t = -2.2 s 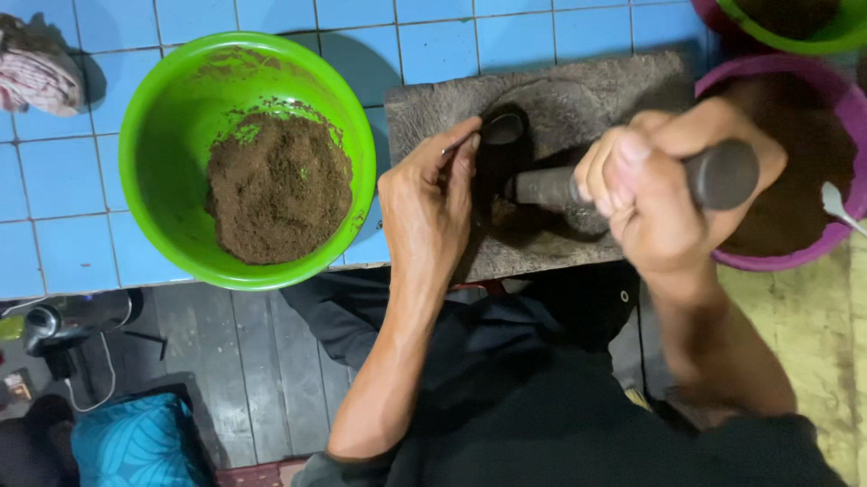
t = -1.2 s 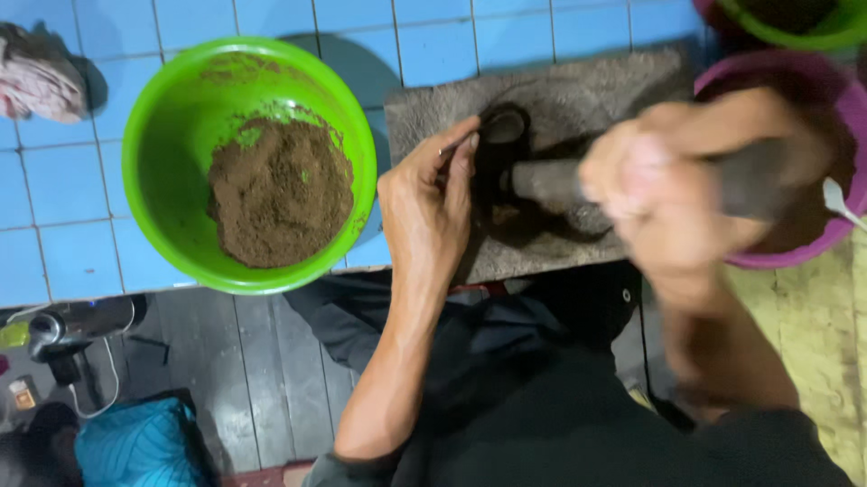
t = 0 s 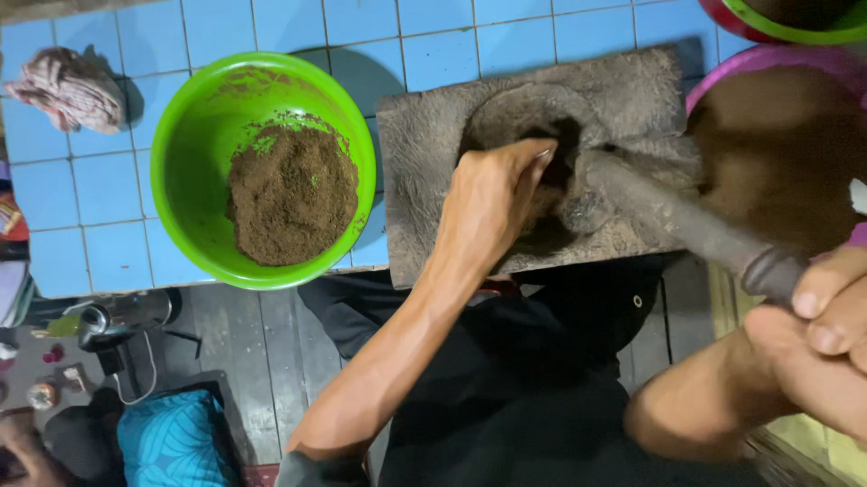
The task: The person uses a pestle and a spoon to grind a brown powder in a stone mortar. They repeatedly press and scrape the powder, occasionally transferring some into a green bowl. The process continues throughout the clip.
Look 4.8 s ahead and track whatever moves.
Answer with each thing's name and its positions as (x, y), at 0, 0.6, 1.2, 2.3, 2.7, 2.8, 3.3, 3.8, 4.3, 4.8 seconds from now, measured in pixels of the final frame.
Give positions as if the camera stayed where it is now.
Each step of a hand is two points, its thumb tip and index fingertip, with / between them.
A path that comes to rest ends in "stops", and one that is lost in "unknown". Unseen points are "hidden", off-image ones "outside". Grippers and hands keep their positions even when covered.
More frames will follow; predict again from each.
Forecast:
long dark pestle: (718, 239) (724, 249) (698, 236) (633, 188) (607, 195) (600, 190) (583, 184) (607, 192) (607, 188) (617, 187)
small metal spoon: (545, 157) (521, 213) (554, 164) (487, 160) (487, 158) (488, 151) (484, 147) (476, 140) (480, 141) (478, 146)
left hand: (542, 161)/(552, 145) (542, 208)/(554, 187) (543, 183)/(549, 166) (482, 151)/(503, 135) (484, 152)/(502, 132) (485, 151)/(502, 130) (479, 152)/(497, 125) (476, 146)/(487, 124) stops
right hand: outside/(830, 359) (796, 288)/(842, 367) outside/(797, 331) (626, 133)/(641, 199) (582, 146)/(606, 214) (566, 150)/(587, 209) (582, 134)/(602, 185) (661, 171)/(647, 229) (653, 145)/(638, 213) (723, 153)/(691, 178)

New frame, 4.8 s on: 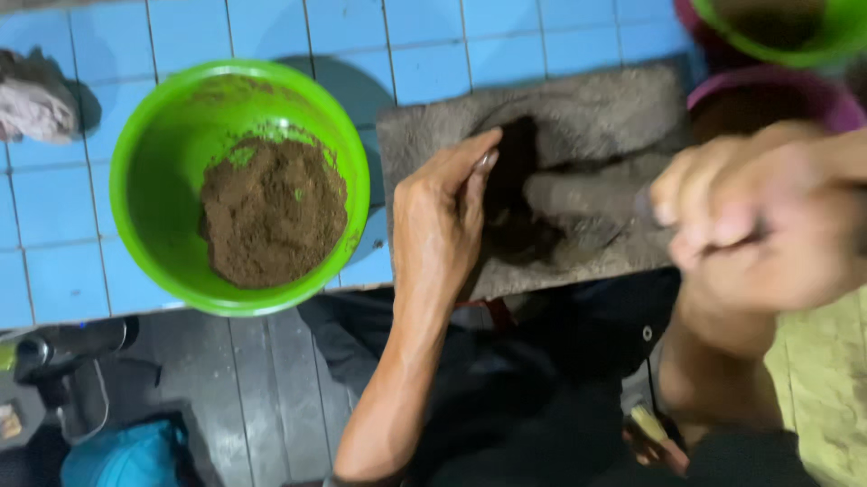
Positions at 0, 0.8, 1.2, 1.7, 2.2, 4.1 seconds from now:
long dark pestle: (653, 202) (624, 179) (619, 207) (626, 209) (673, 196) (718, 249)
small metal spoon: (489, 156) (482, 152) (483, 163) (478, 158) (482, 149) (567, 177)
left hand: (484, 157)/(500, 131) (479, 156)/(495, 129) (479, 157)/(493, 131) (478, 157)/(491, 130) (480, 159)/(496, 132) (562, 181)/(572, 160)
right hand: (773, 167)/(740, 193) (679, 134)/(651, 201) (667, 159)/(645, 226) (659, 202)/(708, 213) (721, 230)/(770, 248) outside/(838, 353)

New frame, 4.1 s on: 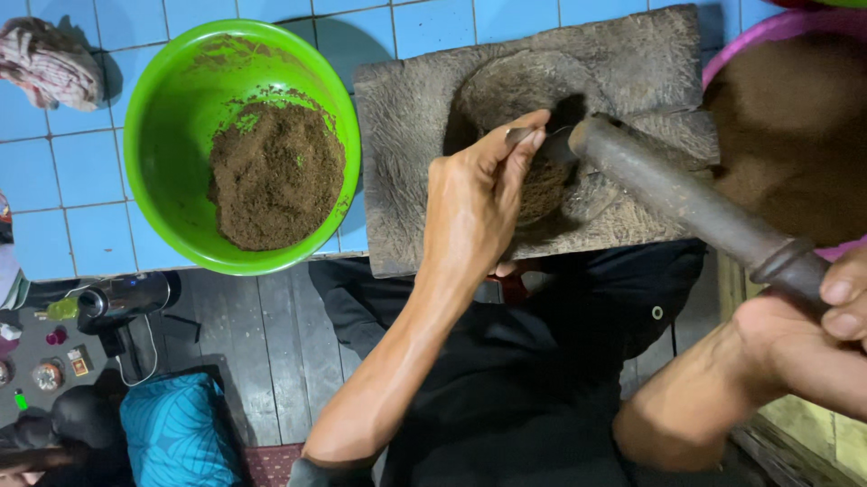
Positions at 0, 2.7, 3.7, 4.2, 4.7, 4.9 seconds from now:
long dark pestle: (725, 225) (718, 235) (713, 234) (714, 235) (615, 194) (611, 179)
small metal spoon: (539, 138) (521, 208) (497, 152) (491, 138) (464, 146) (449, 132)
left hand: (532, 141)/(547, 119) (514, 196)/(508, 209) (481, 152)/(502, 126) (482, 146)/(499, 112) (468, 144)/(479, 121) (446, 137)/(459, 107)
right hand: outside/(850, 344) outside/(838, 369) outside/(835, 375) outside/(849, 364) (701, 171)/(702, 195) (702, 141)/(672, 195)

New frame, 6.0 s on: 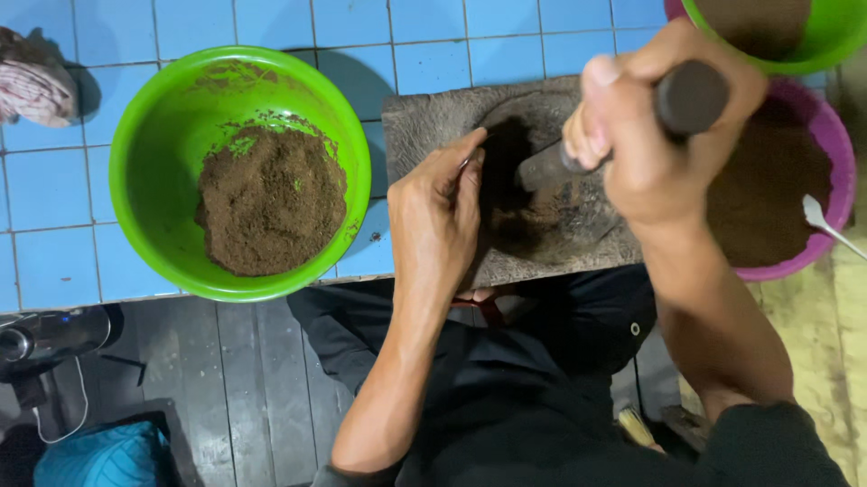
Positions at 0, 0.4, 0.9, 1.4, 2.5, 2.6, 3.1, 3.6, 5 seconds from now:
long dark pestle: (587, 149) (600, 169) (620, 169) (626, 191) (620, 175) (590, 172) (612, 186) (648, 182) (624, 168)
right hand: (595, 57)/(621, 104) (625, 85)/(631, 148) (656, 89)/(684, 131) (700, 138)/(700, 183) (671, 120)/(679, 149) (605, 106)/(610, 130) (648, 117)/(639, 149) (741, 121)/(693, 198) (627, 91)/(651, 137)

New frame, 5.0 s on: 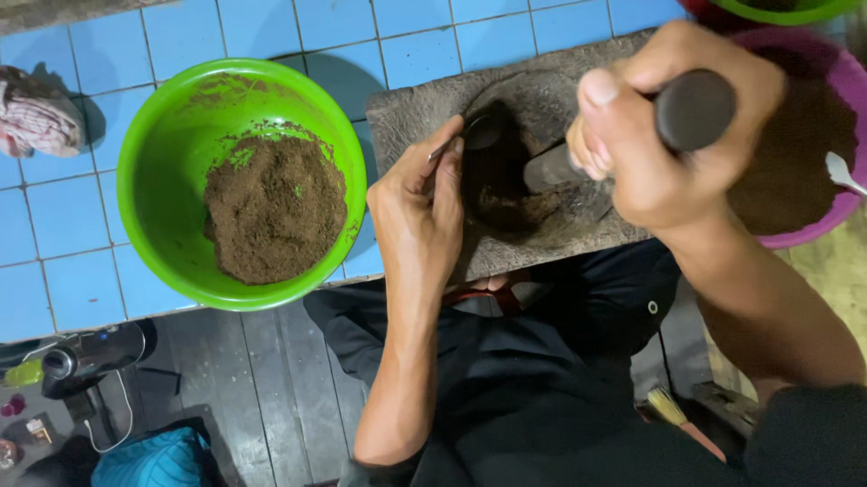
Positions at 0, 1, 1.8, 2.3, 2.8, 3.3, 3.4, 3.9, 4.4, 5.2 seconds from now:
long dark pestle: (596, 150) (587, 136) (595, 143) (584, 159) (630, 157) (628, 190) (608, 188) (633, 189) (657, 207) (634, 228)
left hand: (451, 150)/(462, 123) (450, 148)/(458, 122) (445, 146)/(453, 119) (438, 144)/(445, 118) (439, 150)/(449, 118) (447, 142)/(451, 116) (447, 143)/(451, 117) (440, 148)/(448, 122) (448, 138)/(453, 113) (450, 140)/(455, 116)
right hand: (589, 71)/(621, 115) (587, 82)/(613, 111) (609, 98)/(620, 109) (600, 115)/(608, 119) (698, 132)/(683, 186) (780, 167)/(705, 217) (701, 156)/(659, 208) (631, 211)/(727, 199) (745, 222)/(756, 239) (643, 283)/(740, 271)

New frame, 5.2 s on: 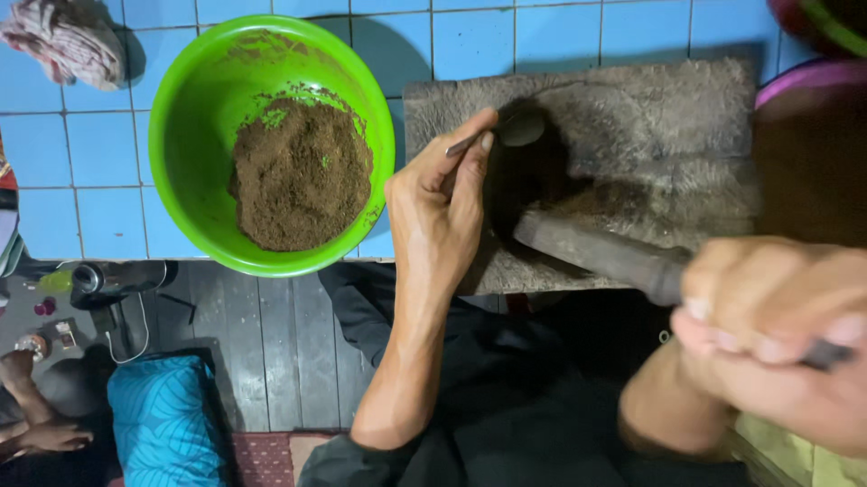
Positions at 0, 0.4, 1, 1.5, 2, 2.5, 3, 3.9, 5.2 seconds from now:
long dark pestle: (667, 275) (673, 256) (664, 245) (684, 217) (683, 196) (725, 210) (727, 195) (645, 221) (613, 238)
right hand: (663, 334)/(775, 351) (724, 327)/(809, 303) (800, 247)/(739, 315) (730, 187)/(725, 260) (769, 114)/(757, 163) (828, 176)/(846, 191) (858, 139)/(786, 236) (688, 178)/(688, 211) (696, 234)/(684, 237)

